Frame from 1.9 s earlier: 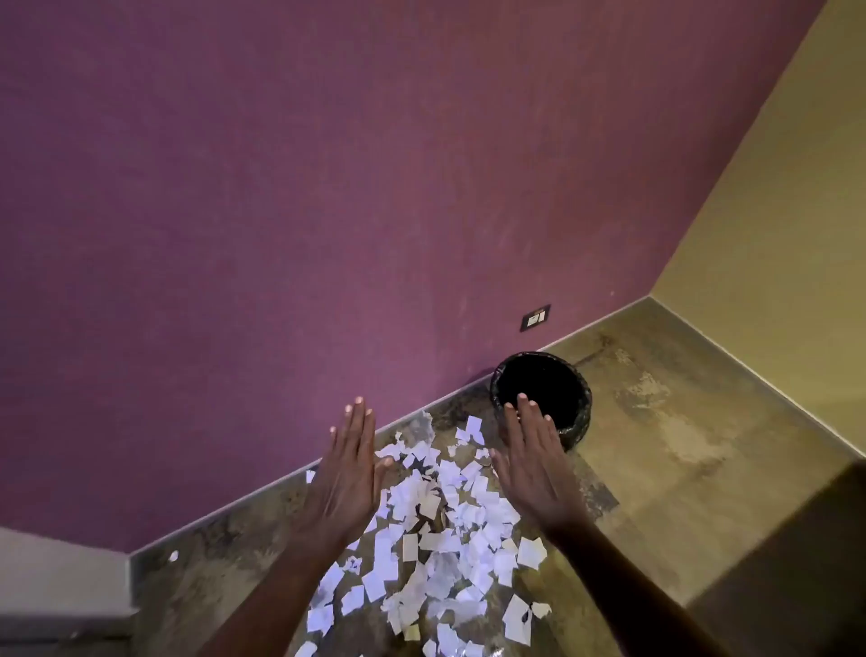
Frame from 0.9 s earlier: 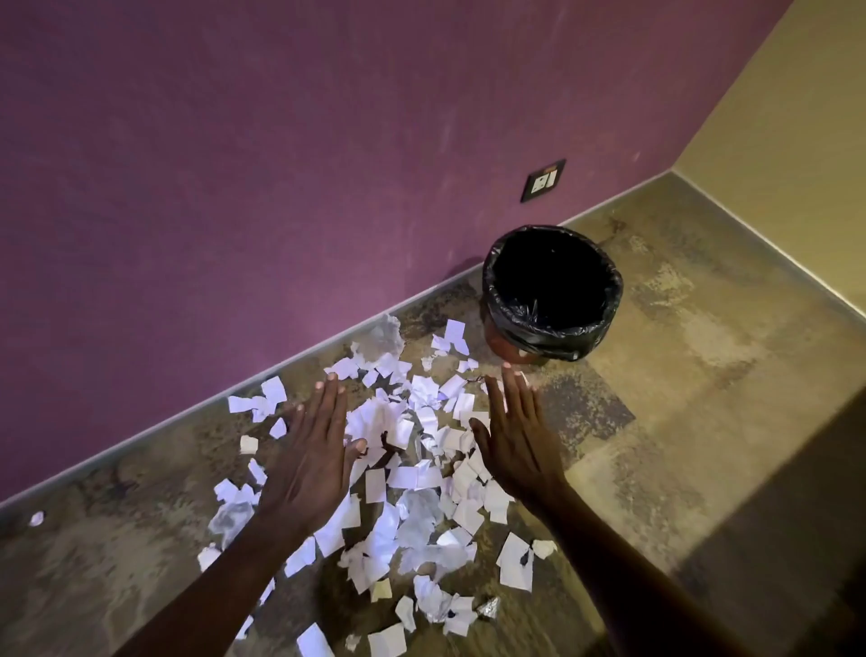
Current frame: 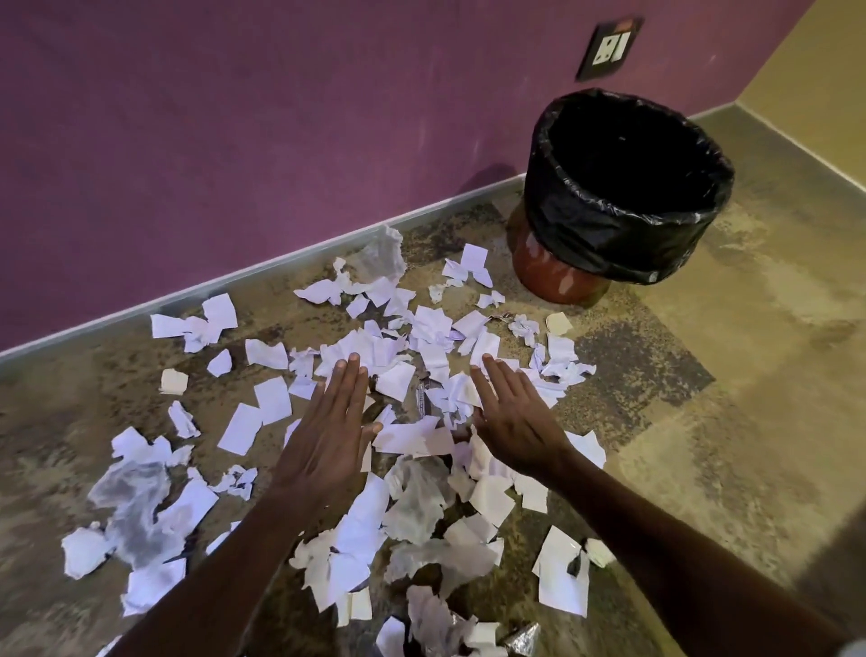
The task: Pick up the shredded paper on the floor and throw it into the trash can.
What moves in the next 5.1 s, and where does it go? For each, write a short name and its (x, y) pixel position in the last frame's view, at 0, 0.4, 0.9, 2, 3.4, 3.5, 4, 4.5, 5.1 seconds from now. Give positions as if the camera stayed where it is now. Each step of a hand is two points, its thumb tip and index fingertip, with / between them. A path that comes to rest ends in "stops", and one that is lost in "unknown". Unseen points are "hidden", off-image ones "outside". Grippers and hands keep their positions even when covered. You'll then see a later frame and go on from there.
handful of white paper scraps: (490, 481) (490, 481) (528, 481) (527, 477) (507, 418) (510, 420) (500, 433) (455, 467) (446, 437)
clump of crumpled paper and foil: (452, 626) (452, 626) (452, 626) (452, 626) (481, 637) (481, 618) (476, 539) (429, 472) hidden
grey tissue bunched with paper scraps: (417, 499) (417, 499) (417, 499) (439, 458) (418, 480) stops
left hand: (375, 418)/(361, 368) (386, 429)/(367, 387) (434, 491)/(415, 438) (430, 476)/(422, 454) outside/(533, 653) outside/(516, 634) (479, 539)/(485, 546) (397, 414)/(413, 407) (411, 409)/(435, 418)
right hand: (475, 411)/(483, 374) (475, 419)/(478, 390) (532, 528)/(544, 472) (525, 493)/(523, 497) (492, 430)/(506, 411) (498, 438)/(510, 422) (489, 455)/(503, 434) (445, 431)/(440, 452) (433, 437)/(440, 414)

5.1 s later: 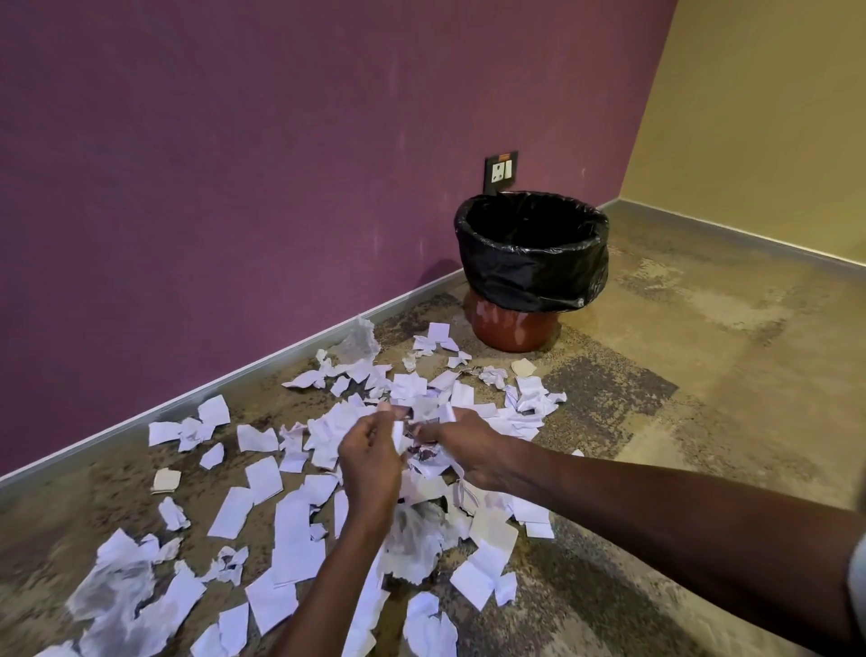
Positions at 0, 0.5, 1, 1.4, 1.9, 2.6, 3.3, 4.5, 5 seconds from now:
handful of white paper scraps: (422, 440) (405, 435) (440, 363) (508, 242) (496, 233) hidden hidden hidden hidden
small bunch of torn white paper: hidden hidden hidden hidden hidden (549, 468) (532, 495) (479, 500) (452, 544)
left hand: (380, 402)/(405, 410) (378, 412)/(384, 411) (396, 296)/(441, 329) (445, 203)/(480, 219) (438, 199)/(467, 224) (391, 292)/(407, 316) (434, 411)/(428, 420) (455, 463)/(477, 480) (442, 505)/(453, 502)
right hand: (410, 442)/(418, 432) (390, 416)/(383, 419) (419, 368)/(421, 358) (491, 241)/(495, 240) (549, 171)/(536, 201) (528, 269)/(521, 280) (520, 524)/(535, 453) (489, 501)/(477, 500) (457, 562)/(441, 504)

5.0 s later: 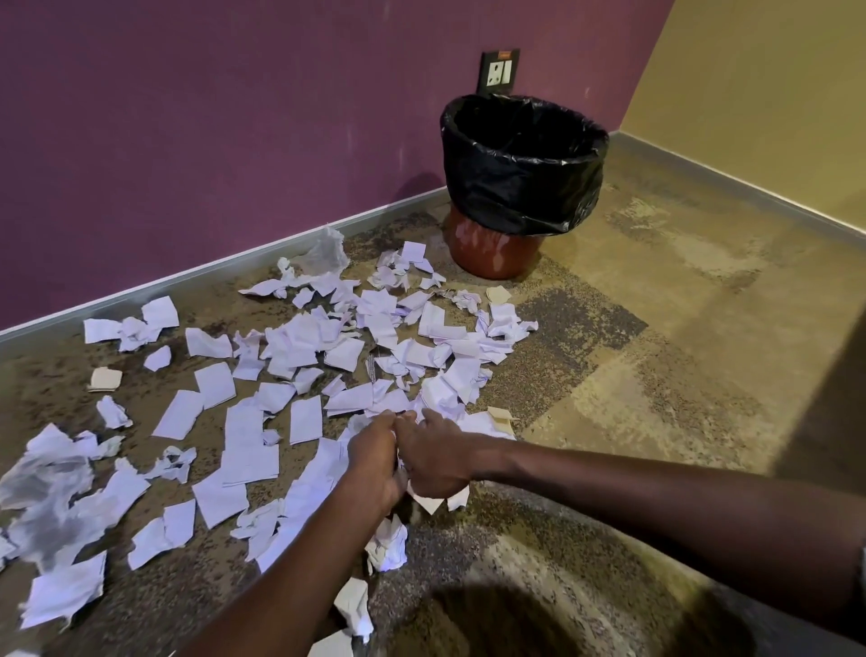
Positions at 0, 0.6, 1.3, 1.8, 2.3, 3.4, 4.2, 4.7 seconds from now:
small bunch of torn white paper: (406, 447) (409, 434) (418, 430) (407, 391) (456, 324) hidden hidden hidden
grey tissue bunched with paper scraps: (352, 436) (352, 436) (352, 436) (352, 436) (352, 436) (352, 436) (352, 436) (331, 468)
left hand: (402, 416)/(413, 415) (403, 413)/(400, 401) (412, 399)/(415, 393) (381, 343)/(409, 354) (404, 277)/(434, 308) (467, 94)/(478, 149) (391, 262)/(424, 271) (282, 403)/(290, 397)
right hand: (411, 468)/(401, 415) (485, 470)/(466, 410) (485, 408)/(481, 382) (402, 394)/(369, 366) (435, 338)/(434, 338) (572, 64)/(528, 102) (439, 274)/(434, 288) (368, 481)/(344, 430)

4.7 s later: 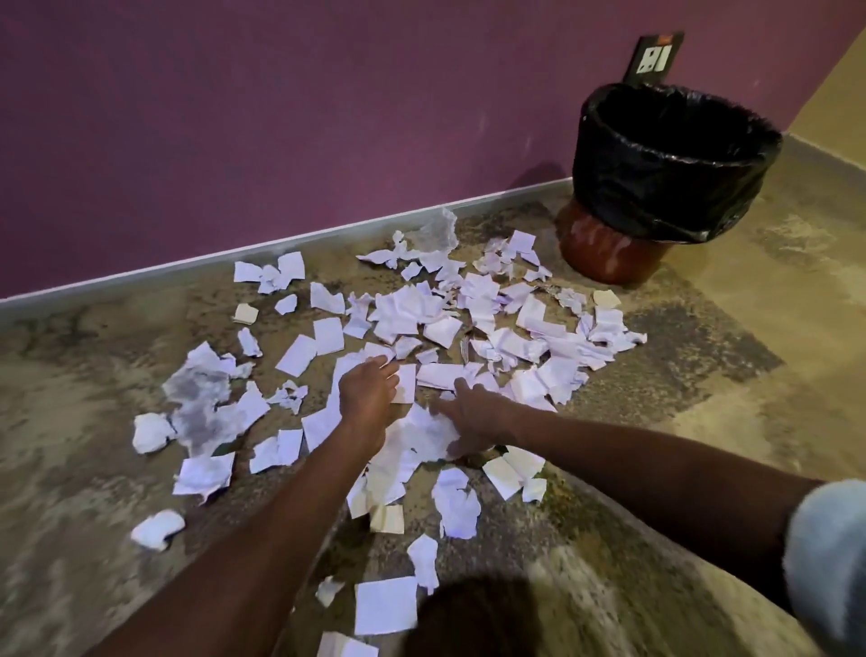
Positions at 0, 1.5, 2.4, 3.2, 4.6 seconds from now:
grey tissue bunched with paper scraps: (424, 433) (445, 373) (499, 349) (501, 324) (707, 116)
crumpled white paper piece: (456, 503) (456, 503) (459, 511) (470, 346) hidden
left hand: (388, 365)/(393, 361) (425, 372)/(429, 364) (466, 538)/(467, 467) (474, 334)/(481, 339) outside/(676, 67)
right hand: (449, 454)/(433, 403) (438, 384)/(433, 358) (483, 341)/(493, 352) (476, 320)/(473, 325) (789, 49)/(727, 85)

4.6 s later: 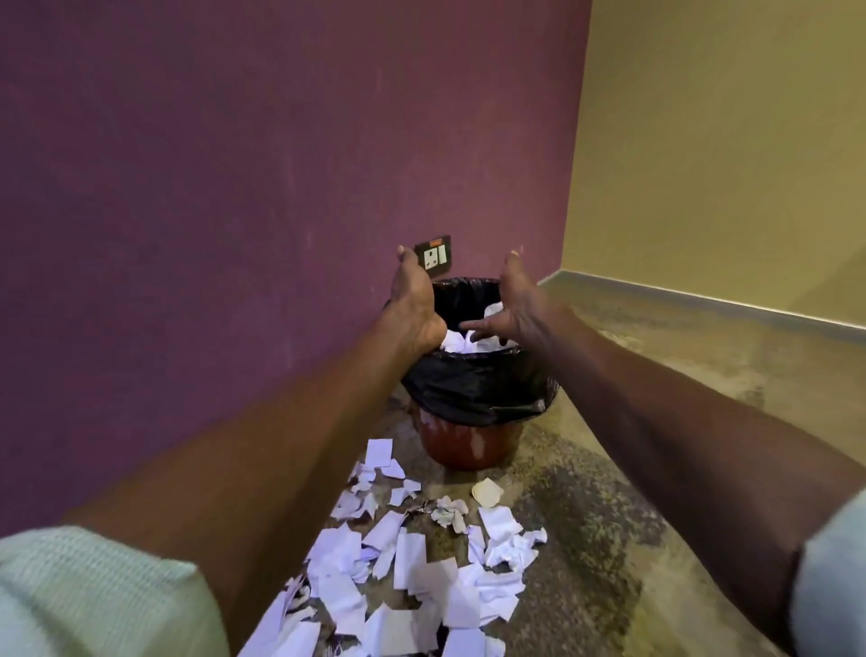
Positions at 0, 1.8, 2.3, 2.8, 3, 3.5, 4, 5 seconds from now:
left hand: (401, 242)/(438, 281) outside unknown
right hand: (518, 255)/(489, 284) outside unknown

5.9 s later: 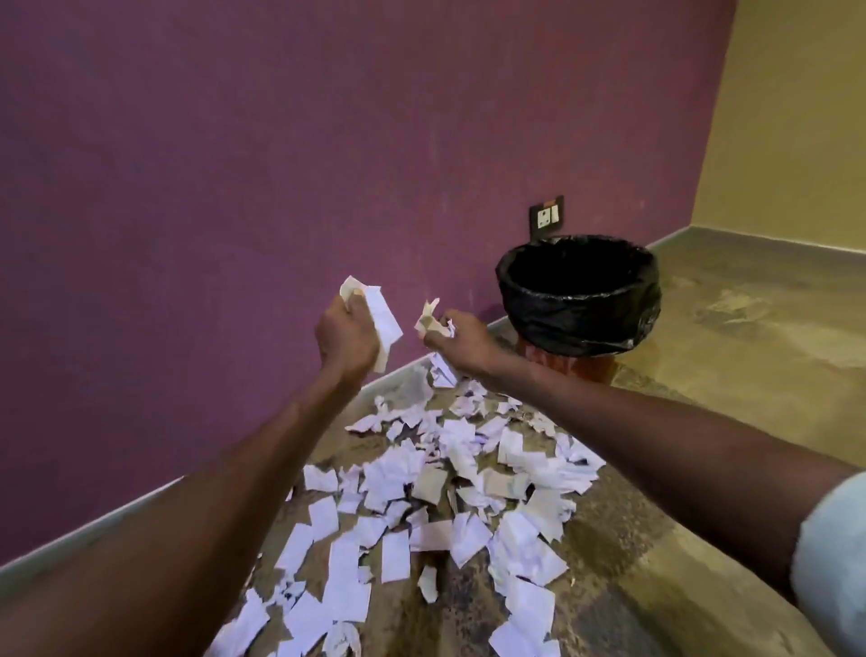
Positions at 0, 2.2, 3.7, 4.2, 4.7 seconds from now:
stack of white and cream paper scraps: (372, 318) (560, 268) hidden hidden hidden
wad of white and cream paper scraps: (436, 321) (585, 233) hidden hidden hidden
left hand: (351, 291)/(365, 304) (558, 238)/(560, 252) (235, 508)/(252, 513) unknown
right hand: (420, 330)/(435, 337) (575, 220)/(573, 239) (409, 387)/(426, 408) unknown

